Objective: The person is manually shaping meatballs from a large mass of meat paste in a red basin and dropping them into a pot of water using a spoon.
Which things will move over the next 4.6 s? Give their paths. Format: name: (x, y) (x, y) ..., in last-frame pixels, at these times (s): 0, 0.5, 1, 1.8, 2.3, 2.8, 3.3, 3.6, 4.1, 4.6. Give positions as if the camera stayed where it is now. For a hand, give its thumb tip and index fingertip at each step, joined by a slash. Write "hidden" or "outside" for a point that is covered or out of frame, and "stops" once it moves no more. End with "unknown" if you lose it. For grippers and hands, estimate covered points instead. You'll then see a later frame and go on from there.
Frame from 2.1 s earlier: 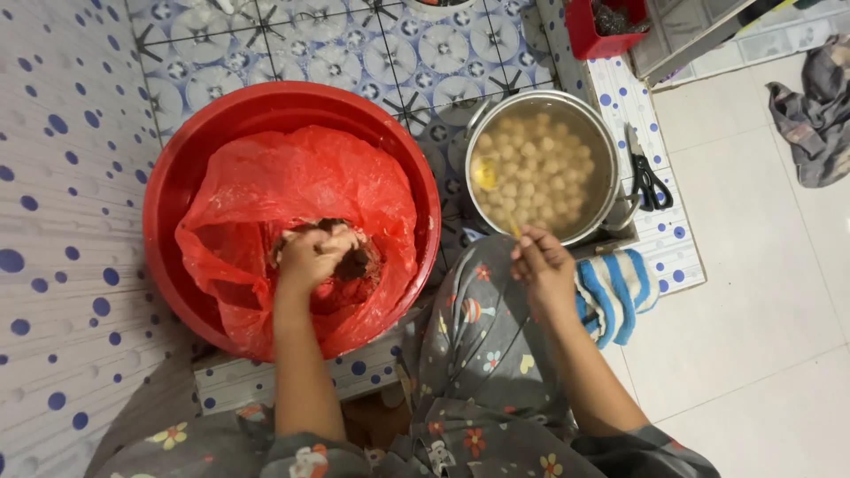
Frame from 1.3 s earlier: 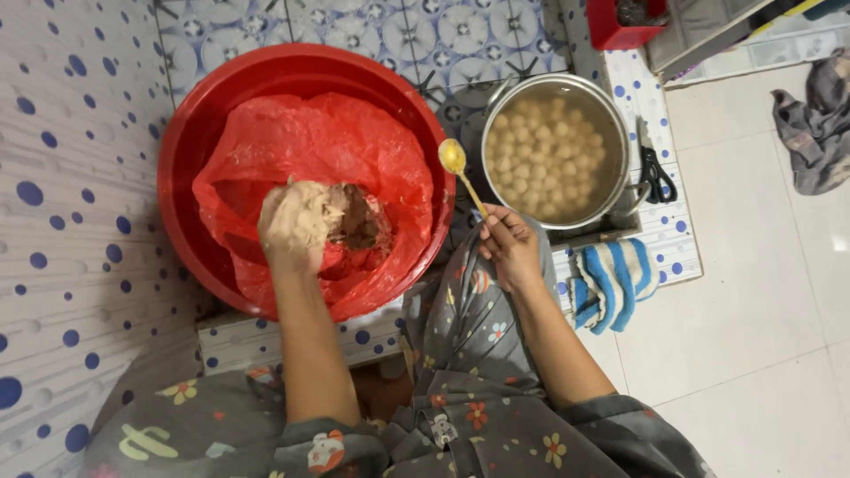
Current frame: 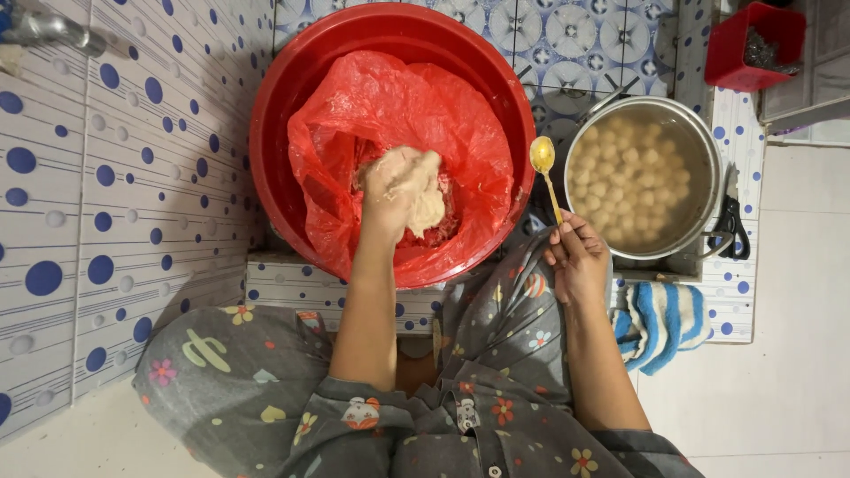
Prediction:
gold spoon: (550, 183) (548, 182) (549, 182) (548, 182) (550, 182) (510, 173) (461, 173) (471, 197) (666, 176) (696, 176)
lump of meat paste: (418, 199) (420, 199) (420, 198) (421, 198) (423, 198) (417, 180) (427, 195) (408, 169) (407, 179) (395, 176)
meatball: hidden hidden (405, 175) (408, 173) (416, 174) (415, 168) (417, 172) (443, 174) (657, 151) hidden
left hand: (434, 167)/(430, 168) (430, 162)/(423, 180) (441, 180)/(426, 165) (454, 179)/(437, 186) (454, 181)/(437, 176) (453, 176)/(442, 154) (454, 172)/(439, 174) (443, 174)/(440, 171) (415, 180)/(410, 181) (390, 170)/(369, 163)
right hand: (566, 223)/(563, 212) (566, 223)/(562, 211) (567, 224)/(563, 211) (566, 225)/(563, 211) (568, 225)/(564, 212) (550, 225)/(546, 212) (503, 218)/(490, 202) (511, 224)/(501, 220) (680, 209)/(672, 207) (703, 210)/(698, 203)

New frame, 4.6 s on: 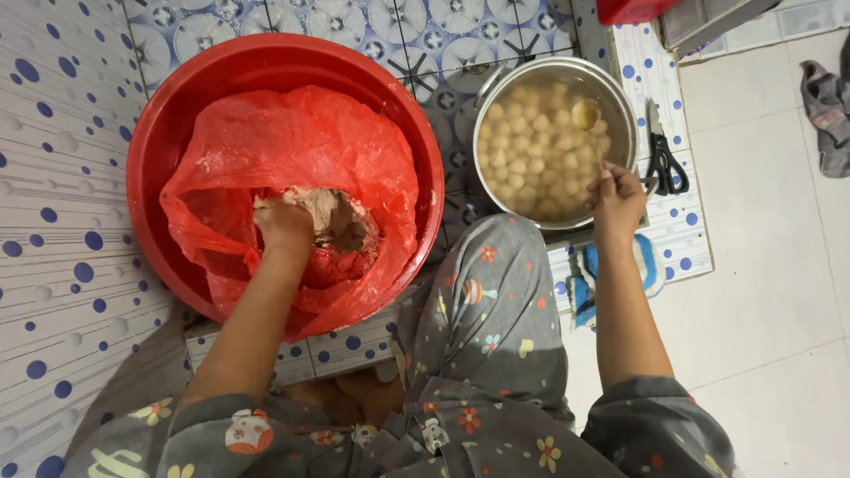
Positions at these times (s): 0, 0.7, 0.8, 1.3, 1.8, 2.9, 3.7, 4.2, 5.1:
gold spoon: (594, 139) (556, 154) (566, 145) (563, 170) (503, 155) (490, 160) (413, 173) (306, 229) (553, 136)
lump of meat paste: (311, 210) (290, 217) (291, 222) (292, 224) (312, 235) (279, 249) (290, 232) (305, 236) (312, 216)
meatball: hidden hidden hidden hidden hidden hidden hidden (306, 215) (536, 122)
left hand: (303, 206)/(280, 205) (239, 201)/(276, 213) (245, 188)/(266, 212) (317, 202)/(296, 206) (336, 206)/(323, 197) (308, 207)/(305, 220) (328, 215)/(311, 206) (331, 206)/(324, 219) (309, 221)/(310, 221)
right hand: (609, 172)/(604, 165) (576, 188)/(574, 178) (582, 187)/(581, 174) (575, 202)/(573, 186) (522, 202)/(520, 185) (508, 204)/(505, 187) (458, 224)/(451, 204) (378, 260)/(349, 252) (570, 165)/(566, 161)

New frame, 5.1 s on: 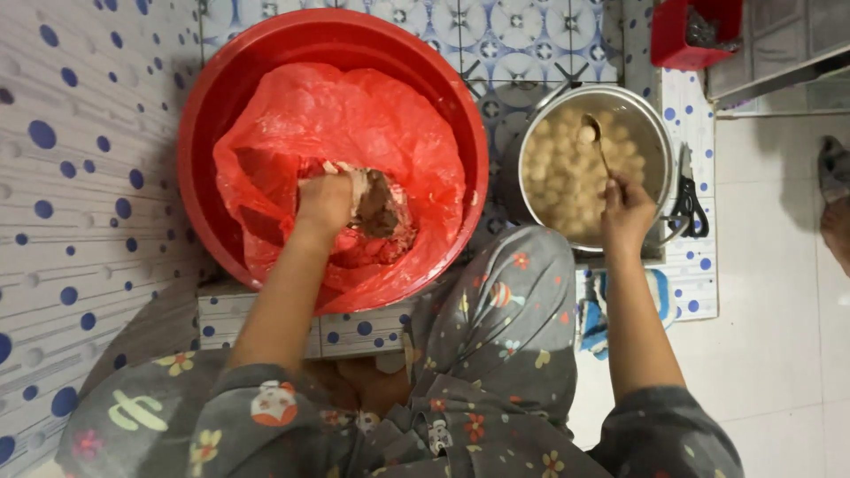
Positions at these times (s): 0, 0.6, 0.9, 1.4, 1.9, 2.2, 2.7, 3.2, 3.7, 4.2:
gold spoon: (602, 150) (542, 150) (501, 155) (499, 158) (501, 157) (499, 158) (497, 160) (516, 149) (421, 186) (389, 209)
lump of meat paste: (345, 190) (345, 187) (338, 195) (352, 203) (358, 211) (352, 207) (352, 219) (358, 217) (365, 217) (369, 215)
left hand: (342, 195)/(342, 196) (369, 180)/(367, 183) (361, 173)/(353, 162) (380, 189)/(359, 189) (387, 201)/(374, 188) (370, 175)/(370, 188) (396, 203)/(372, 201) (386, 198)/(369, 193) (400, 197)/(386, 175) (386, 194)/(380, 194)
right hand: (613, 181)/(609, 176) (561, 191)/(558, 180) (520, 197)/(516, 185) (517, 198)/(516, 184) (520, 197)/(516, 183) (518, 195)/(515, 182) (517, 198)/(514, 184) (528, 201)/(523, 186) (474, 237)/(460, 219) (438, 244)/(422, 233)

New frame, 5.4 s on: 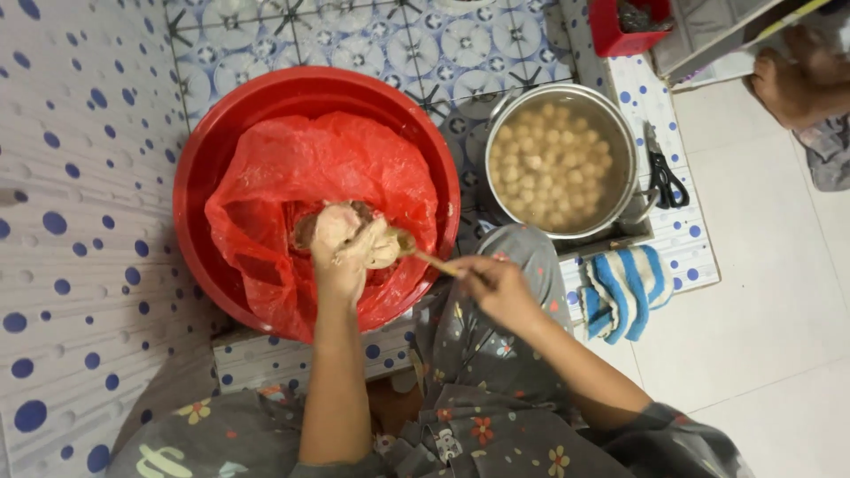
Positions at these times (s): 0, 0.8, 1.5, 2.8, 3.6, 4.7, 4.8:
gold spoon: (425, 258) (500, 161) (505, 174) (489, 176) (348, 238) (517, 159) (464, 196)
lump of meat paste: (368, 242) (332, 237) (334, 244) (328, 253) (342, 254) (342, 239) (344, 244)
left hand: (380, 215)/(355, 217) (349, 218)/(332, 233) (359, 211)/(345, 222) (360, 225)/(344, 232) (358, 220)/(350, 235) (368, 217)/(350, 240) (366, 213)/(350, 236)
right hand: (463, 272)/(453, 269) (540, 194)/(533, 202) (516, 211)/(516, 201) (506, 213)/(504, 203) (406, 262)/(386, 257) (540, 192)/(535, 195) (502, 221)/(496, 227)

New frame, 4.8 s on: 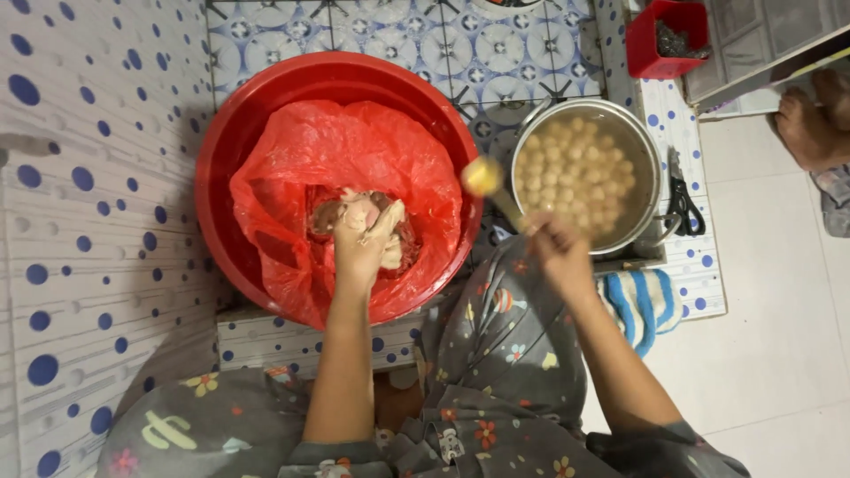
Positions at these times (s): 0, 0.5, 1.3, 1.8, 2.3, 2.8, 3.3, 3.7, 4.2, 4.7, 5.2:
gold spoon: (498, 197) (427, 247) (513, 192) (510, 191) (509, 194) (509, 194) (463, 198) (402, 220) (449, 233) (606, 180) (440, 262)
meatball: hidden hidden hidden hidden (360, 226) (365, 226) (364, 222) (367, 220) (428, 216) hidden hidden
left hand: (400, 203)/(382, 223) (406, 208)/(400, 198) (382, 198)/(378, 206) (393, 207)/(385, 215) (403, 218)/(376, 220) (401, 225)/(386, 221) (402, 220)/(384, 205) (399, 218)/(373, 203) (394, 231)/(388, 227) (401, 215)/(391, 213) (416, 235)/(418, 215)
right hand: (533, 226)/(526, 231) (464, 263)/(453, 258) (524, 229)/(521, 218) (522, 229)/(519, 218) (524, 229)/(521, 220) (523, 230)/(520, 220) (499, 240)/(491, 226) (457, 259)/(436, 244) (494, 261)/(482, 248) (610, 213)/(608, 205) (477, 273)/(466, 269)

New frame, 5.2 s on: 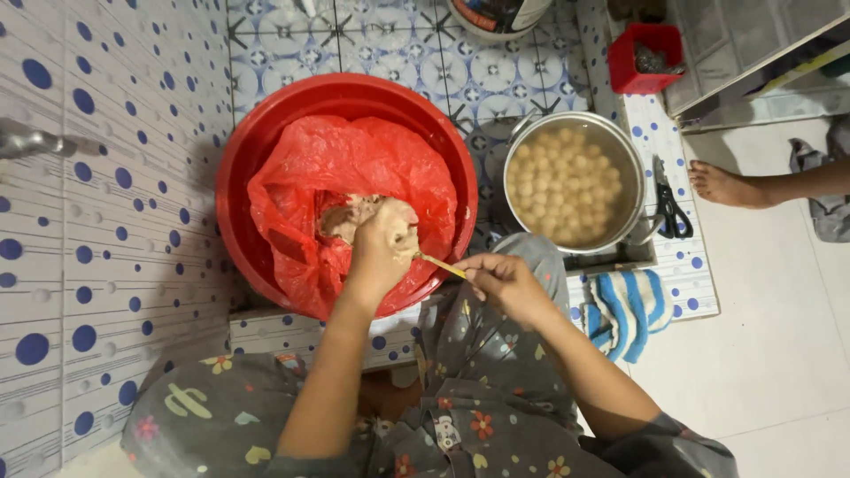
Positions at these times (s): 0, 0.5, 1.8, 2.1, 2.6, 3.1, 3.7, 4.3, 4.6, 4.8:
gold spoon: (436, 262) (426, 259) (457, 246) (461, 236) (467, 229) (411, 235) (516, 223) (530, 207) (415, 273) (408, 274)
lump of meat paste: (386, 223) (349, 232) (357, 239) (359, 231) (375, 230) (381, 238) (379, 229) (391, 230) (377, 238) (361, 236)
meatball: hidden hidden hidden hidden hidden (380, 226) (504, 206) hidden hidden hidden
left hand: (413, 236)/(414, 217) (349, 203)/(358, 214) (399, 221)/(383, 242) (396, 222)/(387, 228) (411, 221)/(401, 212) (413, 231)/(402, 232) (410, 239)/(397, 228) (424, 221)/(393, 235) (390, 201)/(386, 220) (376, 207)/(371, 223)
right hand: (471, 270)/(461, 268) (470, 284)/(458, 276) (495, 275)/(486, 263) (500, 269)/(491, 257) (502, 267)/(493, 254) (458, 275)/(440, 258) (543, 259)/(538, 257) (552, 247)/(545, 246) (449, 295)/(438, 286) (437, 305)/(426, 295)

